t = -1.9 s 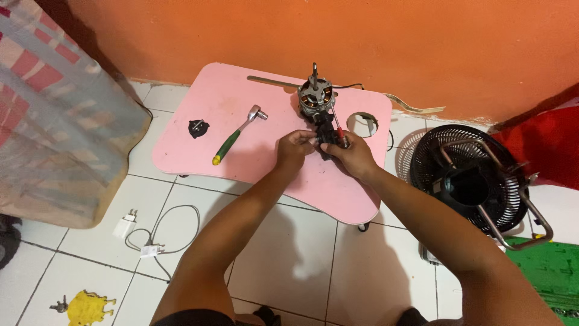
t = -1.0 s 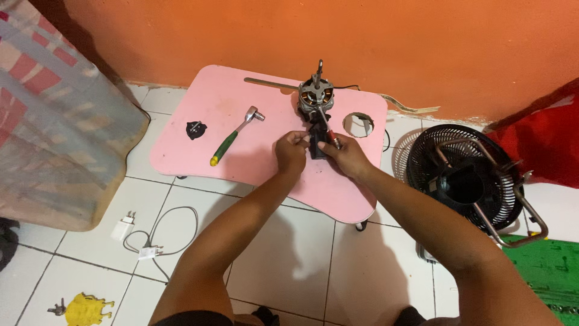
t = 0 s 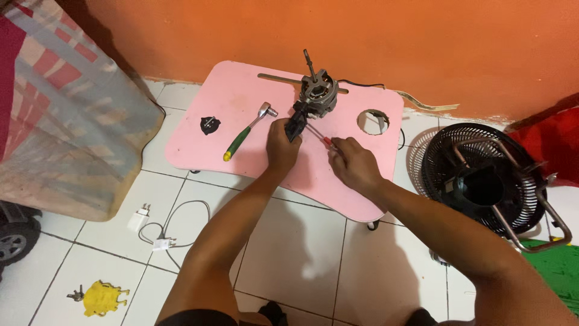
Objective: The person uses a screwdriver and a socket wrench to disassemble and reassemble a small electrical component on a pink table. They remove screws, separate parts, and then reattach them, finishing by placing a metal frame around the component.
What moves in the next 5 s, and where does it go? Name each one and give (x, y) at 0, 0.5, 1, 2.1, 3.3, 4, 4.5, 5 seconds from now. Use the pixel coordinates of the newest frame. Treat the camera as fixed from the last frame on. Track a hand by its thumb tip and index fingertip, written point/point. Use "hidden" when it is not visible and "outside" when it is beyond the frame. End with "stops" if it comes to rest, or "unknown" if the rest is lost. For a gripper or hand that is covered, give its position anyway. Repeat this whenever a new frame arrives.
right hand: (333, 155)/(332, 141) (328, 153)/(328, 142) (324, 152)/(326, 144) (324, 151)/(324, 143) (327, 147)/(324, 139) (334, 143)/(322, 143) (334, 142)/(328, 140) (329, 144)/(324, 142)

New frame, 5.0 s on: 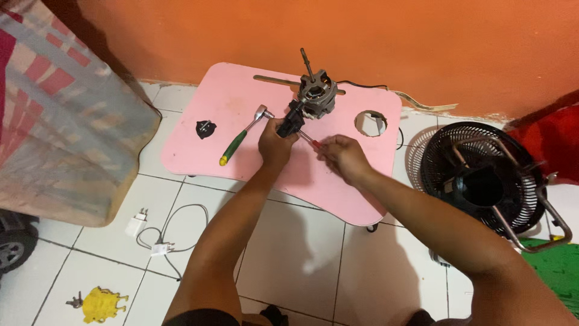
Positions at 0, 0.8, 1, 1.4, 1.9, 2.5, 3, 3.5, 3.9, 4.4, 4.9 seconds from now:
fan motor with black bracket: (314, 100) (314, 102) (314, 102) (312, 100) (313, 101) (315, 102) (313, 101) (320, 102) (335, 120) stops
red-handled screwdriver: (316, 144) (317, 146) (312, 140) (312, 139) (308, 138) (311, 139) (313, 140) (345, 135) (352, 135) stops
left hand: (299, 136)/(286, 125) (299, 137)/(287, 127) (299, 138)/(286, 126) (299, 136)/(287, 126) (299, 137)/(286, 127) (298, 137)/(286, 127) (299, 137)/(286, 126) (296, 138)/(290, 126) (307, 152)/(310, 136) (304, 144)/(309, 138) (311, 146)/(311, 143)
right hand: (325, 147)/(320, 145) (323, 147)/(316, 153) (322, 149)/(321, 145) (324, 146)/(319, 146) (318, 150)/(312, 148) (317, 149)/(312, 145) (318, 147)/(325, 147) (333, 141)/(337, 144) (334, 136)/(334, 142) (337, 139)/(338, 147) (335, 140)/(339, 152)

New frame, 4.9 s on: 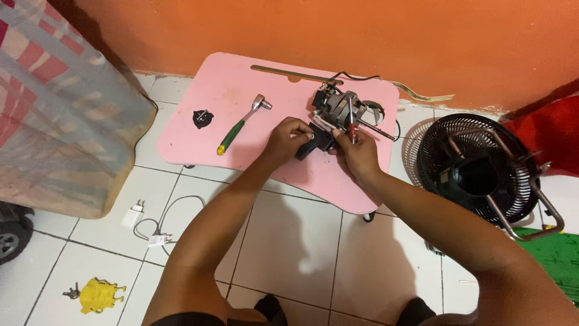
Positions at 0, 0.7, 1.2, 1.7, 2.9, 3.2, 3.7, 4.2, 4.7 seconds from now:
fan motor with black bracket: (337, 112) (336, 113) (335, 113) (339, 111) (326, 99) (308, 89) stops
red-handled screwdriver: (352, 129) (352, 131) (352, 132) (352, 130) (341, 125) (330, 139) (320, 136) stops
left hand: (310, 137)/(310, 134) (313, 137)/(310, 135) (308, 132)/(309, 129) (316, 128)/(311, 124) (299, 134)/(295, 118) (295, 125)/(287, 115) stops
right hand: (334, 131)/(338, 142) (335, 134)/(339, 144) (336, 132)/(337, 144) (336, 131)/(336, 140) (328, 129)/(328, 137) (323, 157)/(337, 147) (326, 150)/(328, 138) (325, 147)/(325, 138) (329, 144)/(330, 138)

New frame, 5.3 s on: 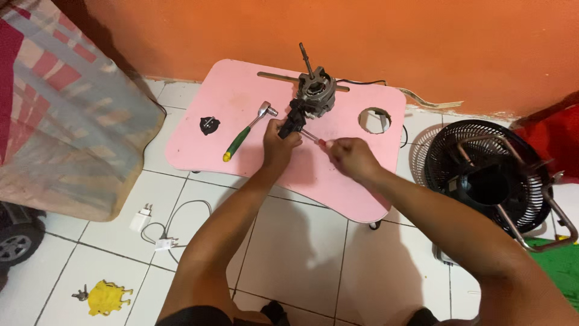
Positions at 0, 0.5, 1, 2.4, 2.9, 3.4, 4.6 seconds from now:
red-handled screwdriver: (321, 143) (318, 139) (322, 141) (319, 141) (323, 139) (321, 130) (322, 136)
right hand: (327, 141)/(329, 149) (325, 152)/(324, 140) (326, 147)/(327, 141) (325, 139)/(325, 137) (332, 139)/(333, 136) (321, 138)/(325, 132) (329, 136)/(329, 141)

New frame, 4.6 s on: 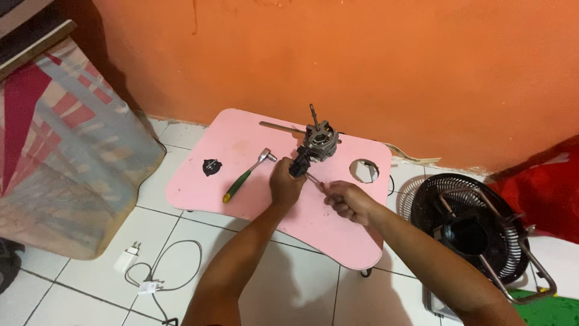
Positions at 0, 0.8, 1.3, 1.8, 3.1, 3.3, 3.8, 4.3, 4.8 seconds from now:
fan motor with black bracket: (318, 145) (319, 150) (319, 151) (324, 152) (325, 153) (324, 153) (322, 150) (326, 157) (326, 157)
red-handled screwdriver: (321, 187) (311, 180) (313, 181) (321, 184) (317, 186) (321, 191) (344, 187) (356, 190) (337, 211)
green-handled socket wrench: (248, 173) (248, 173) (248, 173) (248, 173) (248, 173) (248, 173) (248, 173) (250, 176) (263, 168)
left hand: (304, 178)/(295, 170) (305, 178)/(296, 172) (305, 179)/(297, 172) (308, 181)/(298, 172) (306, 181)/(298, 173) (306, 181)/(297, 173) (313, 180)/(300, 164) (252, 177)/(252, 169) (266, 169)/(266, 160)
right hand: (327, 187)/(327, 192) (326, 197)/(325, 188) (325, 197)/(324, 189) (330, 197)/(331, 191) (328, 195)/(320, 198) (331, 192)/(322, 194) (347, 191)/(348, 197) (356, 187)/(361, 187) (342, 199)/(345, 195)

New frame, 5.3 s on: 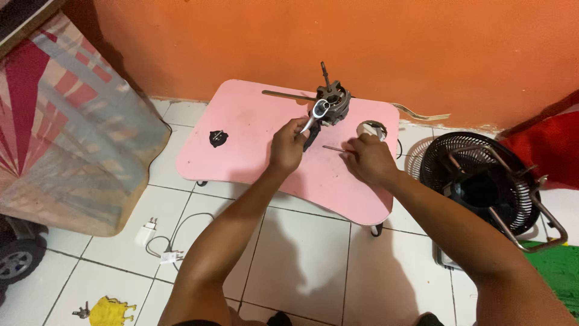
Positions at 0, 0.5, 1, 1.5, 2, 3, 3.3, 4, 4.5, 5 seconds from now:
red-handled screwdriver: (345, 150) (378, 150) (378, 150) (378, 150) (338, 136) (388, 120) (384, 119) (395, 131) stops
green-handled socket wrench: (303, 129) (345, 155) (393, 163) (329, 146) (248, 135) (235, 140) (235, 140) (235, 140) hidden hidden
bent metal tube fan stand frame: (507, 197) (507, 197) (507, 197) (507, 197) (507, 197) (507, 197) (507, 197) (507, 197) (496, 213) (510, 197)
left hand: (305, 134)/(308, 121) (347, 153)/(347, 143) (376, 153)/(379, 145) (333, 145)/(328, 125) (255, 146)/(246, 125) (320, 132)/(306, 109) (320, 128)/(308, 110) (405, 137)/(406, 117) (493, 172)/(477, 164) (477, 168)/(461, 156)
right hand: (345, 156)/(347, 146) (354, 131)/(352, 137) (390, 142)/(386, 141) (333, 133)/(327, 125) (352, 139)/(350, 136) (389, 133)/(392, 128) (385, 136)/(388, 126) (515, 150)/(526, 144) (520, 235)/(534, 243) (578, 229)/(563, 233)

